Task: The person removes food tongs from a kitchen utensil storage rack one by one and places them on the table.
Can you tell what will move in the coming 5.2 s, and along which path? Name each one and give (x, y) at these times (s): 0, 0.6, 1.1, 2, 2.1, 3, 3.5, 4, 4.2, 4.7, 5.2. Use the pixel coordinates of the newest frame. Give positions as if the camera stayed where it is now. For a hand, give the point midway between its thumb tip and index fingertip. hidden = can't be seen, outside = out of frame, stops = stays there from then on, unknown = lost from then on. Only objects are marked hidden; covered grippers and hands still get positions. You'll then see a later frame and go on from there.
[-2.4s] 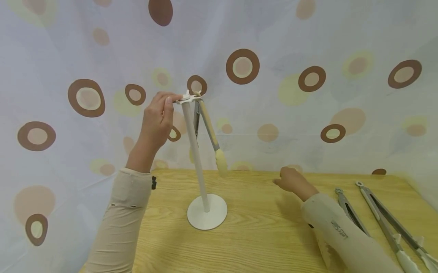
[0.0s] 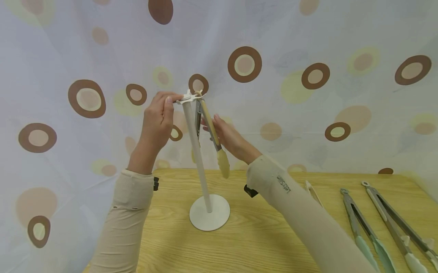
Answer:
yellow-tipped metal tongs: (212, 137) (213, 139) (209, 144) (209, 144) (210, 144) (221, 142) (235, 142) (250, 143) (252, 146) (258, 153) (266, 165)
right hand: (213, 118) (209, 118) (210, 129) (211, 131) (212, 130) (223, 129) (239, 130) (252, 134) (255, 136) (261, 144) (273, 155)

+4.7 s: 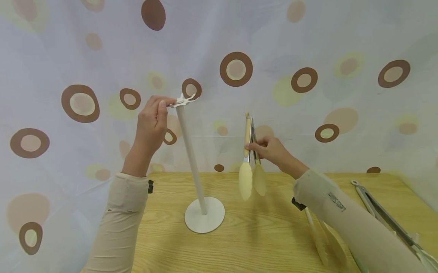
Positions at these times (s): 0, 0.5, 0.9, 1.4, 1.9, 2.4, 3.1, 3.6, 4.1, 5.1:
yellow-tipped metal tongs: (250, 155) (258, 166) (265, 175) (270, 186) (273, 196) (274, 201) (275, 209) (274, 213) stops
right hand: (253, 146) (265, 157) (269, 166) (270, 177) (272, 185) (272, 189) (269, 193) (269, 203) (268, 201) (269, 197)

